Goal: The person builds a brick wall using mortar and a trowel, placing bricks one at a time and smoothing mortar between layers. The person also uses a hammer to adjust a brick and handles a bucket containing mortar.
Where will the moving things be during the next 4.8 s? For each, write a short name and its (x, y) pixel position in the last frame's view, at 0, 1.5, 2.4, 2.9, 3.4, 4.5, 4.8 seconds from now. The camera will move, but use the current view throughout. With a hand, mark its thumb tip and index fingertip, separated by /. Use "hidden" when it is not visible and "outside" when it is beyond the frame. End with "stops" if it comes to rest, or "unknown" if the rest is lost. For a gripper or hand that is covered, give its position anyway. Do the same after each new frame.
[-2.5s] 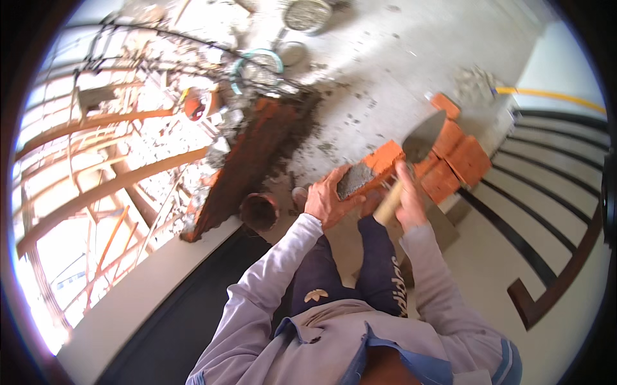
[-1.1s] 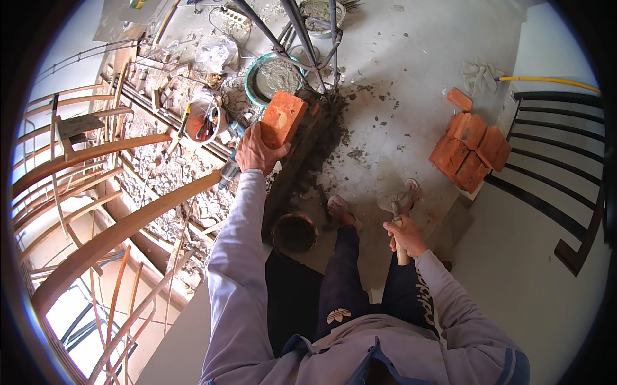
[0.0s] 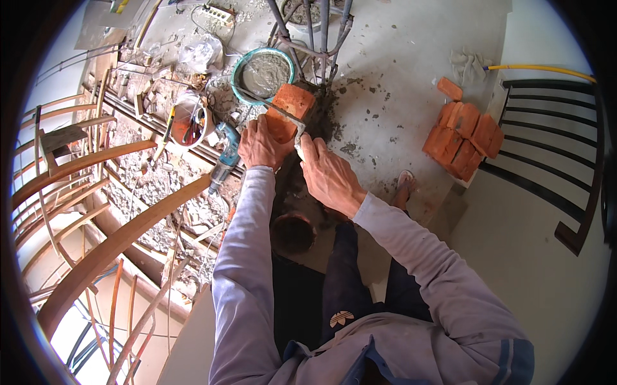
steel trowel with wooden handle: (287, 116) (308, 149) (302, 128) (294, 131) (286, 136) (265, 94) (246, 127)
left hand: (297, 139)/(263, 117) (298, 157)/(264, 138) (295, 156)/(264, 139) (293, 158)/(264, 139) (296, 158)/(267, 138) (313, 155)/(300, 131) (309, 151)/(298, 125)
right hand: (309, 165)/(309, 137) (323, 173)/(316, 147) (323, 171)/(316, 143) (318, 179)/(313, 152) (310, 185)/(306, 157) (285, 82)/(287, 79) (265, 109)/(265, 108)

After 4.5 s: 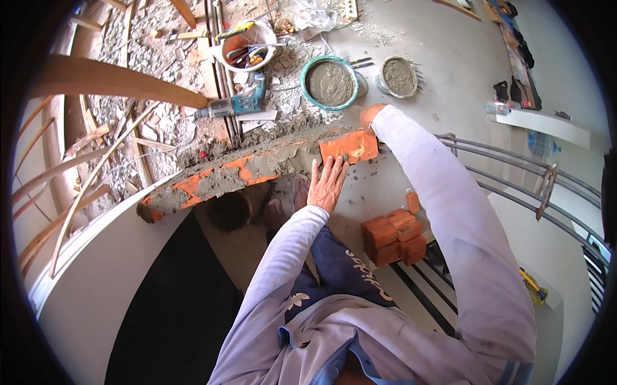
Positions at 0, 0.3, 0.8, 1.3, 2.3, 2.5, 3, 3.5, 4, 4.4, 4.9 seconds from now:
steel trowel with wooden handle: (349, 117) (323, 126) (305, 161) (350, 198) (316, 168) (298, 178) (279, 182) (299, 186) (323, 149) (251, 177) (327, 276)
left hand: (334, 185)/(344, 163) (335, 179)/(347, 159) (321, 226)/(330, 208) (256, 209)/(259, 198) (323, 149)/(341, 142) (320, 135)/(333, 121) (201, 261)/(201, 250) (208, 301)/(206, 291) (222, 323)/(215, 313) (212, 312)/(203, 301) (173, 261)/(177, 247)
right hand: (372, 130)/(370, 126) (354, 136)/(347, 131) (337, 177)/(320, 162) (323, 207)/(327, 207) (282, 173)/(291, 172) (261, 187)/(270, 182) (274, 225)/(278, 212) (323, 208)/(325, 200) (327, 155)/(332, 149) (246, 206)/(246, 194) (305, 282)/(312, 280)

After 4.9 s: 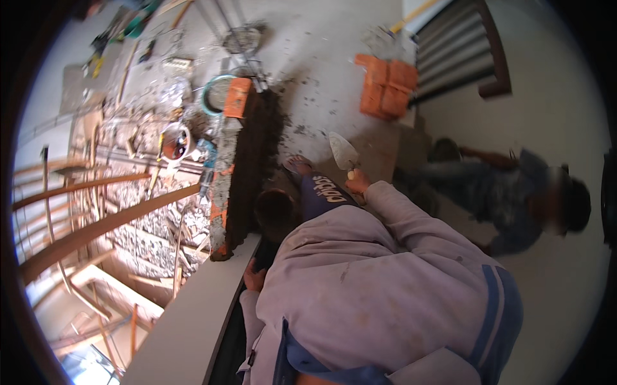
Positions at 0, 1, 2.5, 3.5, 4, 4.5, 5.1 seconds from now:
steel trowel with wooden handle: (347, 160) hidden (378, 214) (331, 158) (324, 198) (309, 204) (313, 216)
left hand: (258, 271)/(252, 260) (253, 260)/(247, 254) (262, 286)/(258, 280) (289, 267)/(280, 262) (268, 268)/(262, 263) (282, 270)/(274, 265) (270, 266)/(263, 254)
right hand: (340, 181)/(346, 175) (357, 230)/(361, 227) (373, 228)/(375, 226) (333, 176)/(335, 170) (316, 193)/(321, 198) (312, 214)/(316, 213) (314, 231)/(317, 231)

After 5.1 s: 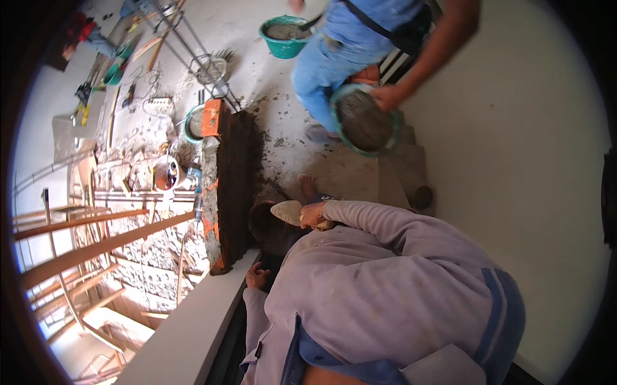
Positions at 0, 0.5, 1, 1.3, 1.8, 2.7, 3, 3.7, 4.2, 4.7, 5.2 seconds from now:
steel trowel with wooden handle: (295, 215) (332, 175) (373, 78) (367, 71) (373, 73) (271, 103) (281, 129) (234, 127) (193, 153) (191, 144) (191, 160)
orange clay brick: (359, 73) (359, 73) (359, 73) (359, 73) (355, 77) (267, 159) (199, 163) (201, 159) (201, 160) stops
left hand: (265, 273)/(257, 264) (256, 252)/(250, 247) (303, 202)/(295, 202) (328, 145)/(321, 147) (325, 134)/(319, 132) (276, 179)/(255, 166) (213, 175)/(189, 177) (213, 171)/(190, 171) (211, 174)/(189, 171) (213, 177)/(186, 175) (213, 180)/(192, 178)
right hand: (299, 228)/(303, 229) (323, 180)/(326, 182) (365, 90)/(375, 85) (357, 84)/(367, 78) (368, 84)/(374, 84) (293, 119)/(296, 119) (299, 141)/(300, 140) (255, 144)/(246, 133) (215, 166)/(207, 156) (214, 157)/(209, 150) (213, 171)/(206, 163)

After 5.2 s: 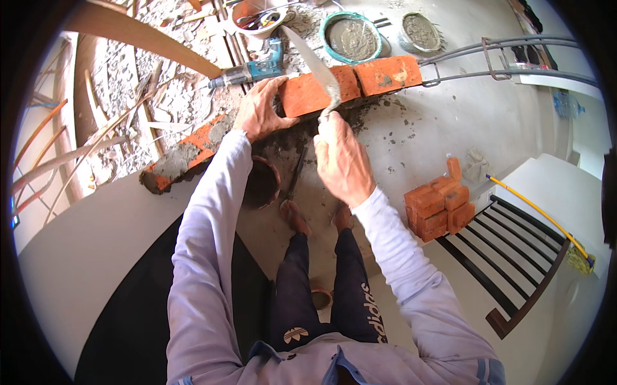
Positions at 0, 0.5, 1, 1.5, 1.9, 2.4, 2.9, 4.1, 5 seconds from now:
steel trowel with wooden handle: (325, 79) (326, 86) (327, 93) (383, 154) (323, 127) (283, 186) (380, 92) (305, 64) (402, 114)
left hand: (293, 120)/(283, 78) (290, 120)/(283, 80) (292, 118)/(285, 78) (293, 124)/(291, 79) (286, 108)/(295, 85) (228, 70)/(237, 56) (322, 144)/(332, 112) (341, 146)/(341, 111) (322, 143)/(327, 106)
right hand: (318, 138)/(329, 116) (315, 141)/(327, 126) (313, 137)/(328, 115) (336, 156)/(344, 149) (278, 137)/(288, 130) (291, 230)/(276, 217) (368, 141)/(375, 134) (338, 69)/(338, 65) (381, 148)/(394, 139)

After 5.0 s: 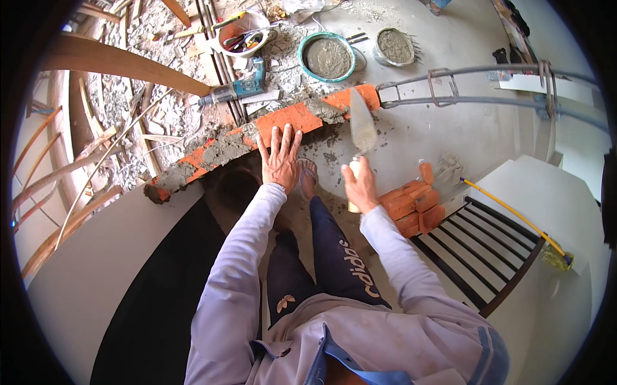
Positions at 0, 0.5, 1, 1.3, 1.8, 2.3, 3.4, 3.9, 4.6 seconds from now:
steel trowel with wooden handle: (362, 138) (336, 144) (349, 146) (322, 140) (356, 111) (365, 209) (260, 190) (249, 191) (257, 191)
left hand: (296, 162)/(300, 132) (285, 158)/(298, 131) (274, 149)/(291, 128) (263, 165)/(273, 142) (246, 267)/(243, 254) (245, 270)/(240, 260) (301, 282)/(289, 273) (289, 283)/(277, 273) (288, 280)/(278, 272)
right hand: (344, 167)/(355, 158) (341, 161)/(338, 169) (342, 164)/(337, 169) (326, 153)/(313, 152) (355, 129)/(358, 118) (353, 235)/(360, 228) (263, 177)/(264, 176) (257, 203)/(261, 198) (264, 206)/(264, 198)

